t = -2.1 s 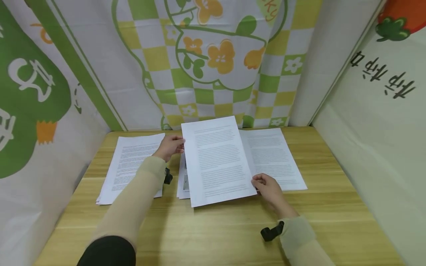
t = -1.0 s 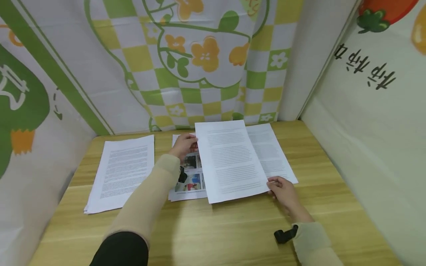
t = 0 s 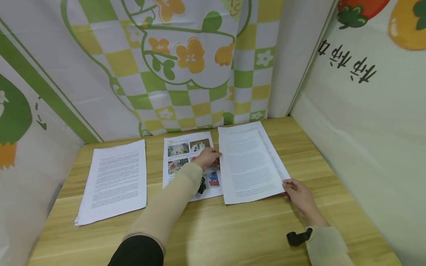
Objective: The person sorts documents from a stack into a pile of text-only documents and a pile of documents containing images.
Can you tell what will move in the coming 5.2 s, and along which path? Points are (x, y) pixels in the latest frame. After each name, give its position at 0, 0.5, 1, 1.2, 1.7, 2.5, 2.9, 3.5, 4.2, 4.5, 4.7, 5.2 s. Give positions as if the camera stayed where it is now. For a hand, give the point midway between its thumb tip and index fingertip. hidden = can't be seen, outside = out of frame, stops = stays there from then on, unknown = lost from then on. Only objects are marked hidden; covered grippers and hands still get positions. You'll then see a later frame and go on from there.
white text-only sheet: (250, 164) (251, 159) (252, 155) (252, 154) stops
left hand: (225, 154) (229, 163) (233, 166) (234, 165) (233, 166) (229, 167) (207, 156) (157, 157) (109, 168) (97, 175) (91, 181) (88, 188)
right hand: (285, 183) (288, 177) (290, 171) (289, 169) (290, 170) (280, 164) (247, 162) (215, 166) (175, 164) (162, 168) (156, 176) (151, 188)

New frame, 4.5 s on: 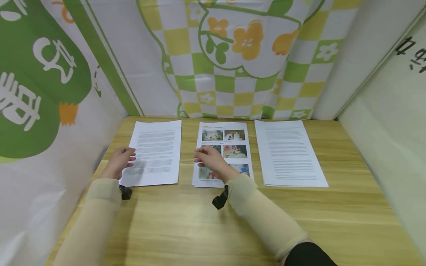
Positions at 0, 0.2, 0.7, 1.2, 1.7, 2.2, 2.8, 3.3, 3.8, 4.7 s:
white sheet with text paragraphs: (153, 151) (153, 151) (153, 151) (152, 152) (153, 152) (153, 153) (153, 153) (154, 153) (156, 153) (175, 142)
left hand: (138, 148) (132, 153) (128, 159) (128, 160) (129, 160) (129, 161) (131, 160) (132, 162) (134, 161) (154, 155)
right hand: (198, 153) (191, 159) (184, 170) (181, 167) (181, 166) (178, 168) (178, 164) (184, 164) (189, 165) (212, 158)

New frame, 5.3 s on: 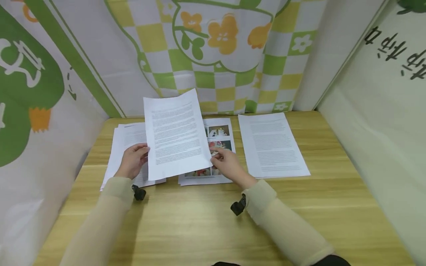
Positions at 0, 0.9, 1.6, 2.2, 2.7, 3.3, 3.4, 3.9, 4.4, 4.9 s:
white sheet with text paragraphs: (176, 134) (198, 135) (227, 134) (252, 136) (266, 142) (271, 144) stops
left hand: (154, 146) (173, 144) (201, 141) (225, 142) (241, 144) (249, 146) (249, 146) (250, 146) (250, 146) (229, 141)
right hand: (213, 153) (235, 160) (261, 161) (287, 161) (301, 164) (307, 164) (308, 164) (309, 163) (311, 163) (291, 152)

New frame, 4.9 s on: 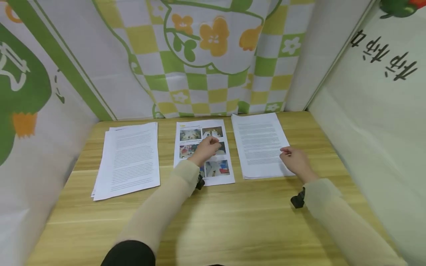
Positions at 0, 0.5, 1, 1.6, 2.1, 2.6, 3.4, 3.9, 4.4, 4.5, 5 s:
left hand: (222, 142) (183, 143) (144, 150) (113, 161) (104, 164) stops
right hand: (283, 152) (249, 148) (231, 152) (198, 157) (170, 164) (161, 169) (156, 170) (161, 166) (161, 167) (161, 167) (164, 166)

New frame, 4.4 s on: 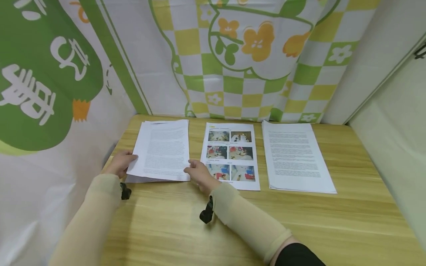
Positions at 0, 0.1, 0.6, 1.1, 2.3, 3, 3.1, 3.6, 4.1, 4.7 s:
white sheet with dense text: (162, 151) (161, 151) (161, 152) (161, 153) (175, 149) (200, 148) (205, 147) (225, 148) (247, 150) (273, 151)
left hand: (141, 155) (141, 155) (142, 155) (144, 160) (154, 156) (177, 153) (181, 152) (200, 151) (221, 150) (245, 148)
right hand: (189, 165) (190, 165) (193, 163) (192, 166) (212, 165) (237, 163) (241, 163) (260, 168) (282, 171) (309, 175)

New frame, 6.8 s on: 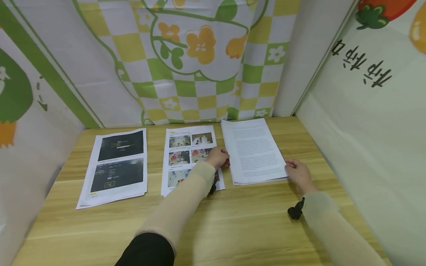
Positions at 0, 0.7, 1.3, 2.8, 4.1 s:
left hand: (232, 155) (232, 157) (208, 143) (104, 157) (90, 168)
right hand: (288, 163) (289, 163) (273, 151) (181, 158) (146, 171)

